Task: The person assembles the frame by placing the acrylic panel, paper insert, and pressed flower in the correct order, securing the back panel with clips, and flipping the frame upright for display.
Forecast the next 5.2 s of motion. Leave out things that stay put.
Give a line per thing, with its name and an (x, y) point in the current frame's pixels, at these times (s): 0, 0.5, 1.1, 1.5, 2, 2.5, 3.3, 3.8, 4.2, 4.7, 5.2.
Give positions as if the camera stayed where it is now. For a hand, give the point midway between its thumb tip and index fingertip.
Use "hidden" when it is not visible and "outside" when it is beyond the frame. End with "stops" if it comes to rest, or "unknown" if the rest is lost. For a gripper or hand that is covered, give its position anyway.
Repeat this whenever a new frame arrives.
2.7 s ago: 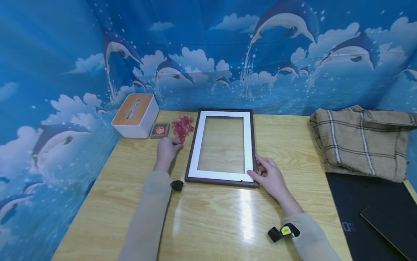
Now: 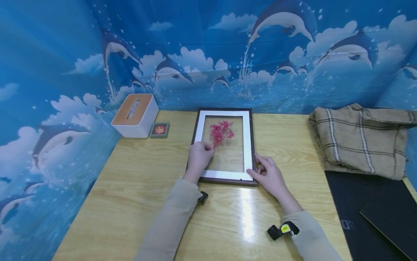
left hand: (213, 150) (218, 154) (216, 155) (198, 147) (181, 145) (182, 150) (187, 156) stops
right hand: (251, 161) (251, 161) (251, 161) (251, 161) (251, 161) (251, 161) (253, 164) (294, 182) (367, 200) (393, 226) (386, 224)

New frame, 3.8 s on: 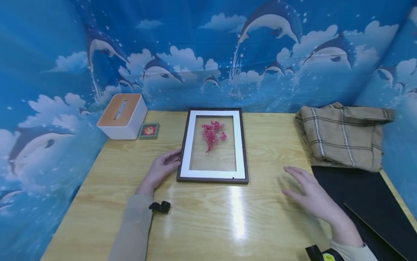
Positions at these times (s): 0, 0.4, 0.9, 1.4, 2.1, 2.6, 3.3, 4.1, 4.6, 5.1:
black frame back panel with stand: (364, 215) (364, 215) (364, 215) (364, 216) (344, 216) (315, 213) (270, 184) (241, 156) (230, 148) (229, 148)
left hand: (179, 156) (180, 156) (180, 156) (180, 156) (179, 156) (179, 156) (179, 155) (218, 167) (201, 155) (197, 154)
right hand: (284, 179) (350, 192) (373, 215) (367, 213) (344, 210) (316, 208) (270, 178) (245, 151) (258, 149) (260, 156)

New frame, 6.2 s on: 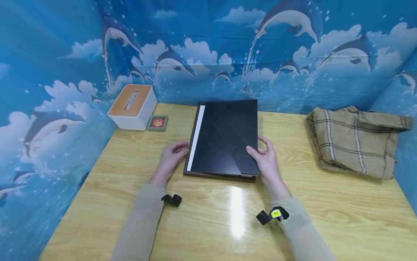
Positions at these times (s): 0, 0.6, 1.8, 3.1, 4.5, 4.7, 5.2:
right hand: (252, 141) (247, 143) (247, 144) (249, 148) (250, 158) stops

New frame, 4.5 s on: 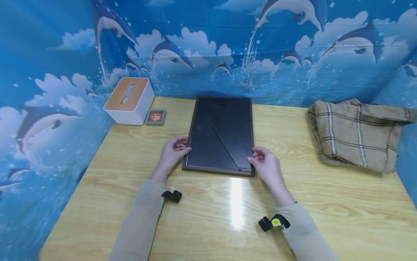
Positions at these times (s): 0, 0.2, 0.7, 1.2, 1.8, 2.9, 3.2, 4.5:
right hand: (250, 153) (250, 153) (248, 155) (250, 148) (248, 136) (251, 121) (250, 121) (250, 117)

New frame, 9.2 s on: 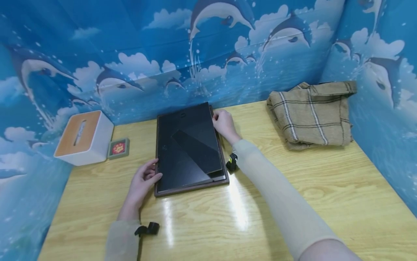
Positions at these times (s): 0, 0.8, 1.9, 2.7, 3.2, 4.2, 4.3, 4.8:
right hand: (212, 119) (212, 127) (214, 130) (219, 143) (218, 145) (216, 145) (216, 145) (220, 149)

